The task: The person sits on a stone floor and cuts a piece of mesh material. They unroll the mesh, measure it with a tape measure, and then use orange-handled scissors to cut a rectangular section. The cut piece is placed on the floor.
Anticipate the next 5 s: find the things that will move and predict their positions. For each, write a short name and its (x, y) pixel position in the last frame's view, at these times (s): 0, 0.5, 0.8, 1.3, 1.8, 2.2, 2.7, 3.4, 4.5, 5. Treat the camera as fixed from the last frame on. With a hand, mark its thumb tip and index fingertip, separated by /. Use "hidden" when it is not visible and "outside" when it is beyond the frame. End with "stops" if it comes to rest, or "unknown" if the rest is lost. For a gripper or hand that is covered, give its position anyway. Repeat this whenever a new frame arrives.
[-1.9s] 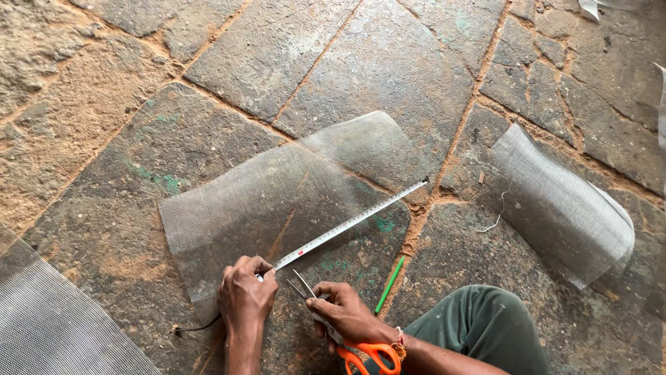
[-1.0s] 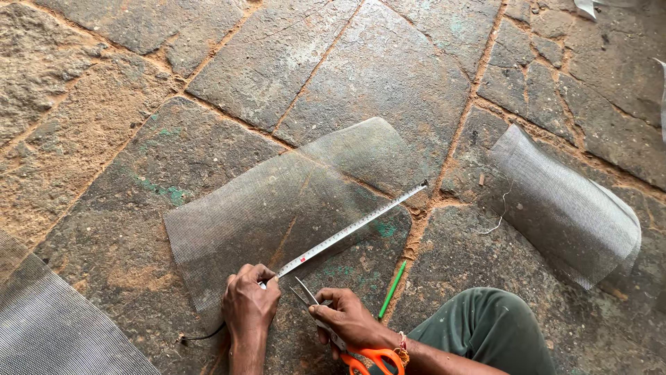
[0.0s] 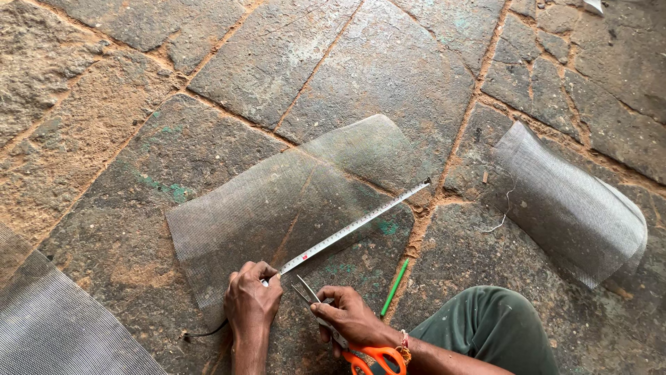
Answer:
orange-handled scissors: (344, 343) (343, 343) (347, 345) (363, 351) stops

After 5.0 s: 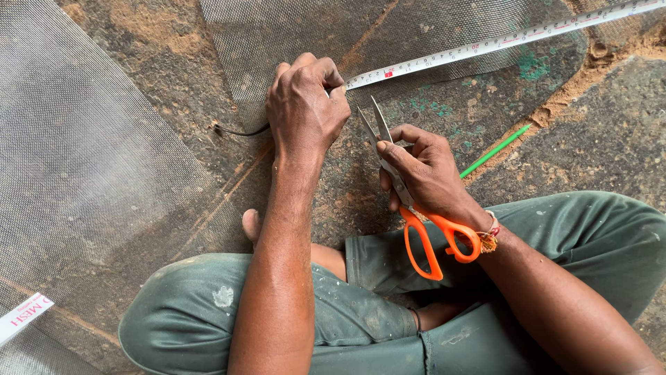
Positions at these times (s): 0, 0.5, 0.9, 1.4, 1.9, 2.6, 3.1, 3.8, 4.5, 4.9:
orange-handled scissors: (408, 203) (413, 202) (409, 202) (399, 190) (395, 179) (413, 200) (395, 211) (395, 211) (399, 210) (406, 210)
white and blue tape measure: (328, 92) (328, 91) (327, 91) (316, 81) hidden hidden hidden hidden hidden hidden
left hand: (331, 89)/(332, 90) (330, 88)/(331, 93) (329, 86)/(331, 91) (337, 79)/(331, 86) (322, 126)/(311, 123) (335, 105)/(328, 52) (342, 102)/(334, 53) (346, 100)/(335, 48) (349, 95)/(342, 58) (346, 94)/(343, 59)
right hand: (382, 144)/(377, 152) (385, 143)/(381, 152) (383, 144)/(378, 152) (377, 141)/(375, 149) (374, 135)/(371, 138) (378, 161)/(384, 159) (533, 41)/(539, 32) (490, 40)/(479, 45) (397, 266)/(416, 250) (410, 270)/(419, 256)

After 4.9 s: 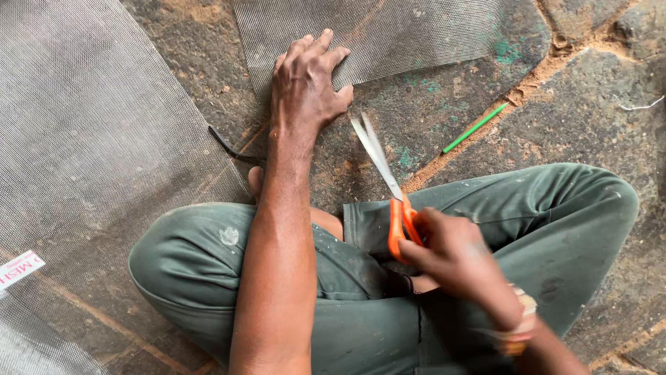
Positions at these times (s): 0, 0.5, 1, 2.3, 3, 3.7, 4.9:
orange-handled scissors: (398, 195) (396, 174) (381, 138) (377, 135) (374, 127) (372, 128) (365, 146)
left hand: (344, 85)/(343, 52) (341, 84)/(343, 52) (340, 84)/(345, 54) (341, 90)/(345, 55) (343, 89)/(345, 54) (343, 90)/(346, 56) (334, 81)/(334, 75)
right hand: (402, 242)/(410, 231) (412, 210)/(391, 210) (394, 169)/(377, 171) (386, 165)/(373, 166) (383, 158)/(372, 160) (378, 159)/(370, 165) (377, 187)/(371, 181)

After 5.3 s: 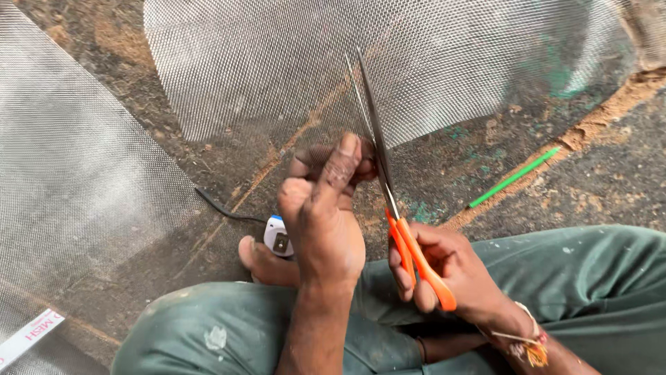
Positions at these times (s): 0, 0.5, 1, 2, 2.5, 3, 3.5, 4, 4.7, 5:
rectangular strip of wire mesh: (411, 57) (412, 64) (409, 66) (412, 65) (414, 59) (419, 49) (419, 45) (423, 41) stops
left hand: (344, 146)/(346, 146) (347, 159)/(351, 159) (354, 162)/(358, 170) (356, 162)/(368, 170) (357, 162)/(367, 172) (357, 162)/(369, 174) (358, 165)/(365, 176) (359, 164)/(366, 173) (371, 174)/(374, 186) (369, 174)/(368, 183)
right hand: (398, 277)/(397, 261) (443, 312)/(390, 262) (444, 308)/(395, 265) (410, 285)/(398, 267) (402, 286)/(396, 263) (399, 283)/(396, 263) (399, 280)/(395, 265) (395, 294)/(398, 267) (400, 274)/(405, 264) (400, 270)/(406, 264)

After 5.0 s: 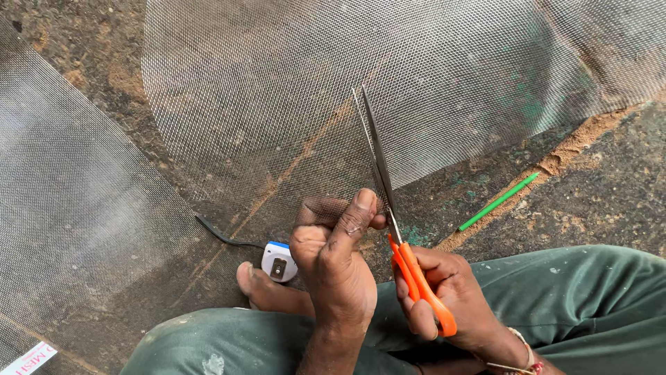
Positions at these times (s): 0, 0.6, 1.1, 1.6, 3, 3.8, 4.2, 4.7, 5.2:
orange-handled scissors: (396, 233) (394, 232) (401, 225) (394, 227) (395, 234) (402, 257) (401, 257) (395, 258) (394, 259)
rectangular strip of wire mesh: (406, 81) (408, 75) (408, 69) (414, 71) (419, 92) (423, 110) stops
left hand: (361, 200)/(361, 208) (359, 201)/(358, 206) (368, 211)/(365, 212) (365, 213)/(359, 212) (274, 190)/(265, 134) (286, 228)/(272, 170) (283, 229)/(271, 170) (276, 230)/(270, 170) (278, 231)/(271, 173)
right hand: (396, 294)/(402, 288) (404, 312)/(399, 281) (398, 285)/(401, 284) (393, 287)/(390, 270) (398, 298)/(399, 283) (401, 318)/(409, 316) (404, 321)/(410, 320) (397, 321)/(400, 314) (401, 337)/(387, 301)

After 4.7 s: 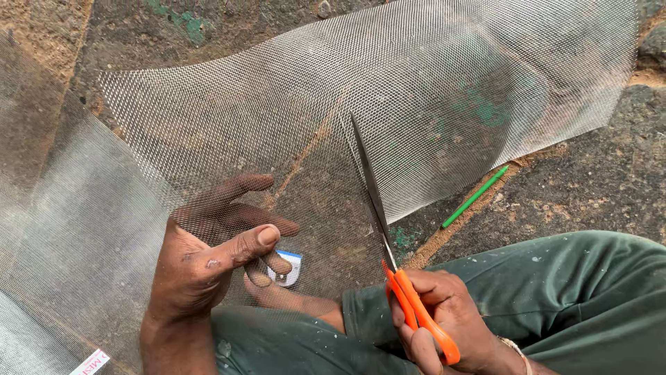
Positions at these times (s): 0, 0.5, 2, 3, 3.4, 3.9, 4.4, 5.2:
orange-handled scissors: (390, 260) (388, 261) (390, 254) (384, 256) (385, 257) (390, 254) stops
rectangular strip of wire mesh: (383, 122) (382, 121) (389, 122) (390, 121) (390, 124) (392, 124) (392, 131) (396, 133)
left hand: (267, 233)/(264, 186) (268, 235)/(265, 189) (275, 244)/(278, 200) (269, 253)/(264, 199) (240, 237)/(259, 210) (275, 255)/(268, 212) (263, 269)/(262, 226) (277, 266)/(278, 224)
right hand: (395, 320)/(398, 313) (395, 332)/(387, 302) (395, 313)/(397, 310) (388, 314)/(378, 288) (389, 315)/(393, 314) (432, 320)/(395, 311) (409, 303)/(397, 301) (389, 313)/(397, 311)

